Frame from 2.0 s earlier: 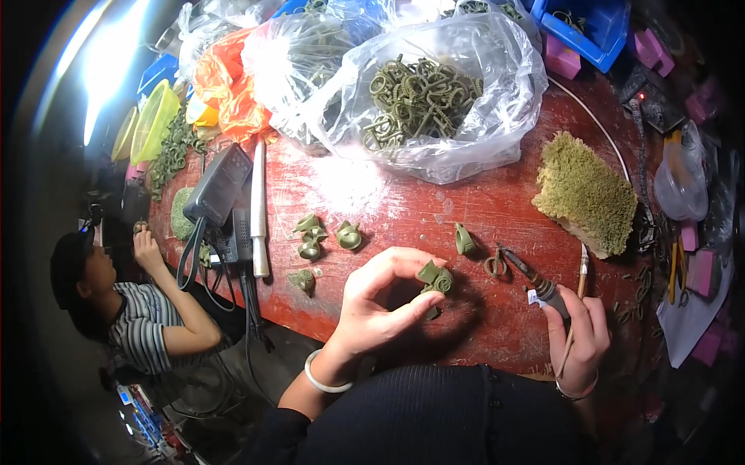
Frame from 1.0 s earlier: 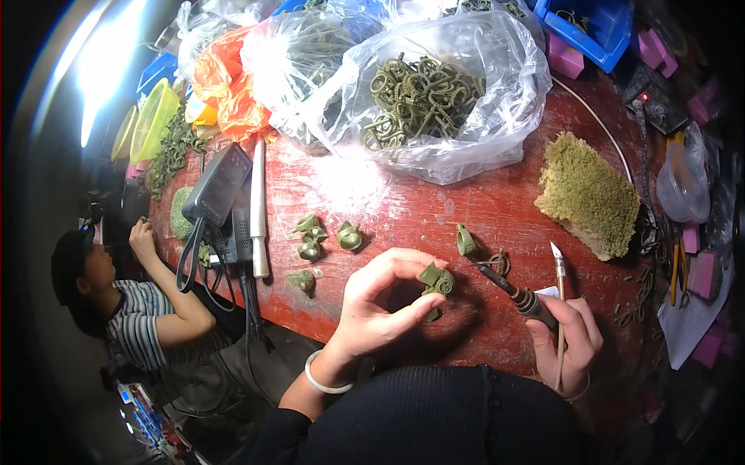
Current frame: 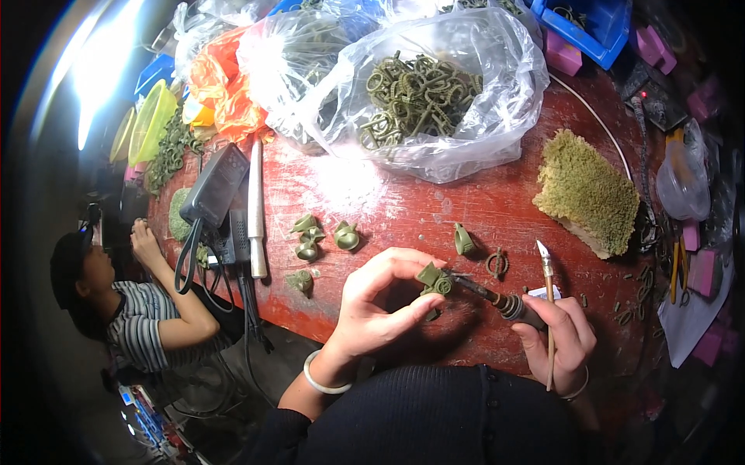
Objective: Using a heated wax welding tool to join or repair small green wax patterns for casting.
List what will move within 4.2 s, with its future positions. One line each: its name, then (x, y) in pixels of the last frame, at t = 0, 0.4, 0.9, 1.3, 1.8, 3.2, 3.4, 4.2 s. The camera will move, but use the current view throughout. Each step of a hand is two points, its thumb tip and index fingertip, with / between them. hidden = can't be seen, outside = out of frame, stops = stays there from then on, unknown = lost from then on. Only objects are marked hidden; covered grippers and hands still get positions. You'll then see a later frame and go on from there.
heated wax welding pen: (510, 306) (508, 304) (508, 304) (510, 304) (510, 304) (507, 304) (511, 302) (546, 285)
wooden-handled scalpel: (551, 302) (550, 303) (549, 303) (551, 303) (550, 301) (549, 301) (551, 300) (574, 296)
right hand: (510, 325)/(529, 295) (511, 323)/(529, 294) (510, 323)/(528, 294) (511, 323)/(529, 295) (511, 324)/(530, 295) (510, 323)/(528, 293) (514, 321)/(533, 292) (540, 307)/(561, 286)

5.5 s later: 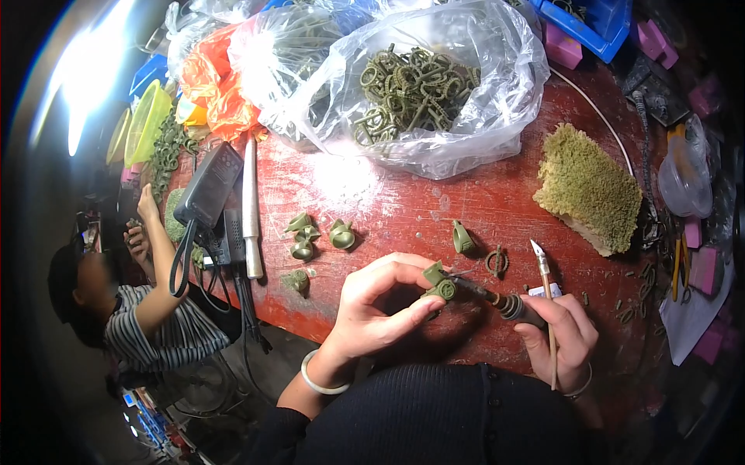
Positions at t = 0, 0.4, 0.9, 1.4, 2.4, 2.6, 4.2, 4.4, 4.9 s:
heated wax welding pen: (511, 307) (508, 310) (508, 309) (513, 309) (512, 310) (513, 306) (523, 300) (526, 298) (618, 292)
wooden-handled scalpel: (548, 301) (546, 301) (546, 301) (551, 300) (550, 301) (551, 300) (560, 296) (562, 295) (617, 282)
green wax ring cluster: (439, 282) (440, 282) (439, 282) (440, 283) (441, 285) (441, 285) (426, 281) (426, 277) (462, 238)
right hand: (511, 326)/(528, 294) (509, 328)/(525, 297) (508, 330)/(525, 298) (511, 328)/(530, 294) (509, 328)/(528, 295) (512, 327)/(531, 294) (519, 322)/(540, 289) (522, 320)/(543, 288) (571, 309)/(603, 260)

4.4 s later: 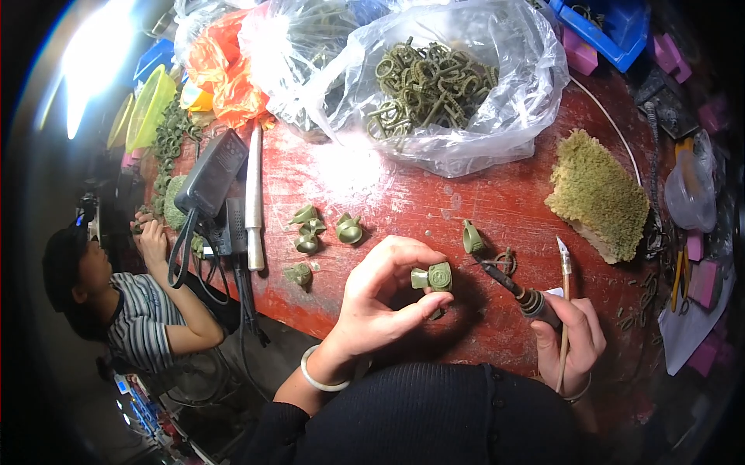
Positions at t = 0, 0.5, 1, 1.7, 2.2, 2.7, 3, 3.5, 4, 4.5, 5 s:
heated wax welding pen: (531, 301) (623, 300) (596, 269) (562, 278) (556, 291) (552, 281) (550, 279) (545, 279) (561, 277) (650, 322) (644, 292)
wooden-handled scalpel: (567, 300) (622, 290) (620, 281) (597, 290) (599, 297) (593, 285) (593, 284) (589, 284) (598, 286) (594, 284) (583, 278)
green wax ring cluster: (433, 277) (473, 240) (478, 225) (450, 196) (471, 219) (482, 225) (481, 224) (479, 223) (479, 224) (483, 227) (477, 231)
left hand: (443, 301)/(441, 260) (478, 264)/(479, 219) (482, 245)/(483, 203) (464, 214)/(452, 179) (484, 242)/(472, 201) (493, 248)/(483, 210) (494, 247)/(481, 212) (490, 246)/(479, 211) (494, 247)/(482, 208) (490, 253)/(495, 203) (489, 256)/(488, 202)
right hand: (526, 323)/(548, 292) (577, 314)/(610, 267) (588, 293)/(608, 270) (561, 299)/(578, 276) (558, 309)/(577, 287) (545, 300)/(572, 269) (541, 299)/(570, 269) (539, 299)/(566, 269) (552, 296)/(579, 269) (587, 309)/(586, 259) (586, 283)/(581, 268)

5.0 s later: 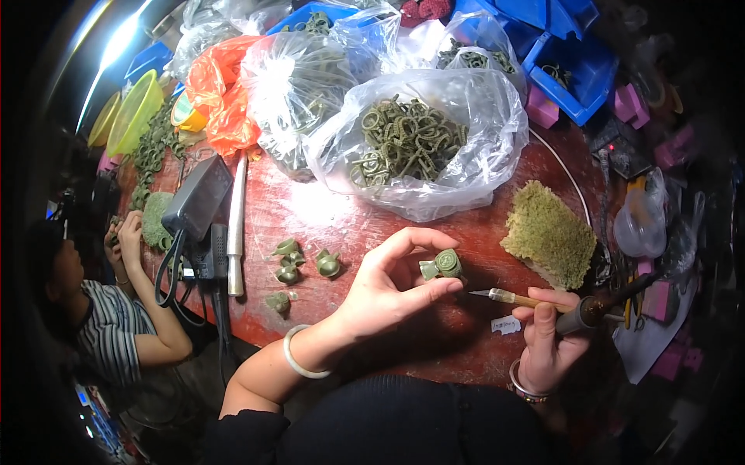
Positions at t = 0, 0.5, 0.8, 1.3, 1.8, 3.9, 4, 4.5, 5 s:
heated wax welding pen: (589, 312) (577, 292) (596, 300) (568, 332) (566, 338) (523, 309) (570, 322) (630, 321) (541, 289)
wooden-handled scalpel: (533, 303) (537, 302) (545, 303) (521, 309) (522, 312) (510, 294) (561, 296) (629, 341) (571, 310)
green wax ring cluster: (441, 266) (443, 283) (444, 274) (446, 276) (449, 276) (479, 316) (528, 308) hidden hidden
left hand: (451, 287)/(451, 242) (446, 304)/(457, 258) (453, 299)/(452, 254) (458, 294)/(449, 257) (455, 296)/(456, 256) (453, 289)/(451, 293) (424, 263)/(409, 289) (355, 221)/(347, 273) (436, 278)/(430, 266)
right hand: (536, 307)/(531, 295) (532, 296)/(526, 292) (547, 301)/(551, 293) (517, 317)/(535, 302) (519, 319)/(539, 305) (492, 334)/(520, 304) (533, 328)/(564, 306) (612, 321)/(625, 317) (521, 302)/(530, 300)

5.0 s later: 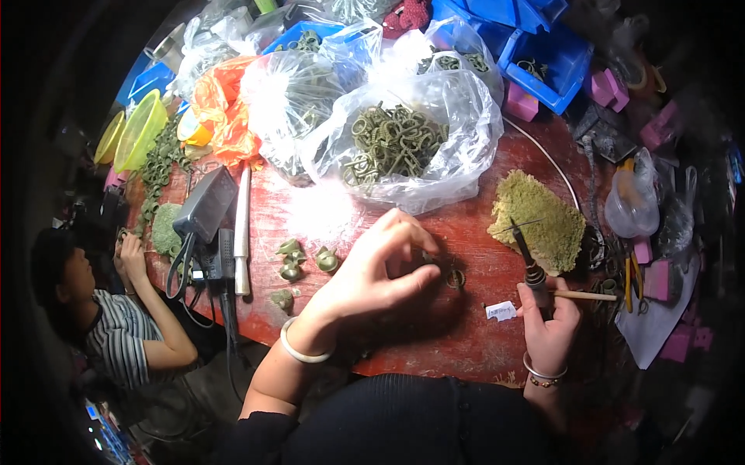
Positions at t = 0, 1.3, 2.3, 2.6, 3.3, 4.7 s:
heated wax welding pen: (534, 276) (522, 283) (520, 299) (508, 300) (507, 302) (497, 294)
wooden-handled scalpel: (567, 294) (553, 299) (545, 328) (535, 325) (535, 324) (525, 317)
green wax signet ring: (431, 258) (433, 253) (423, 254) (427, 254) (421, 245) (436, 270)
left hand: (427, 268)/(421, 257) (417, 250)/(433, 258) (414, 240)/(430, 240) (419, 241)/(434, 239) (410, 230)/(430, 229) (423, 254)/(445, 258)
right hand: (516, 290)/(525, 287) (506, 295)/(516, 288) (517, 313)/(535, 293) (512, 315)/(521, 296) (511, 317)/(519, 297) (497, 311)/(508, 290)

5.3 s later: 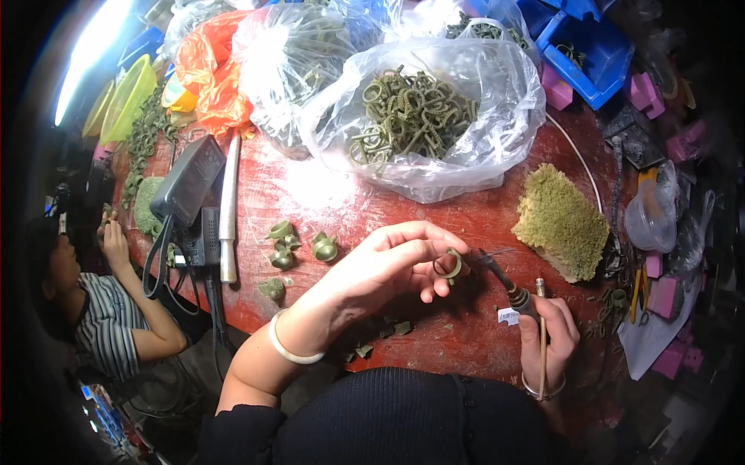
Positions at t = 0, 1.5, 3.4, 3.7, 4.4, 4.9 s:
green wax signet ring: (448, 264) (445, 260) hidden (452, 271) (400, 265) (388, 264)

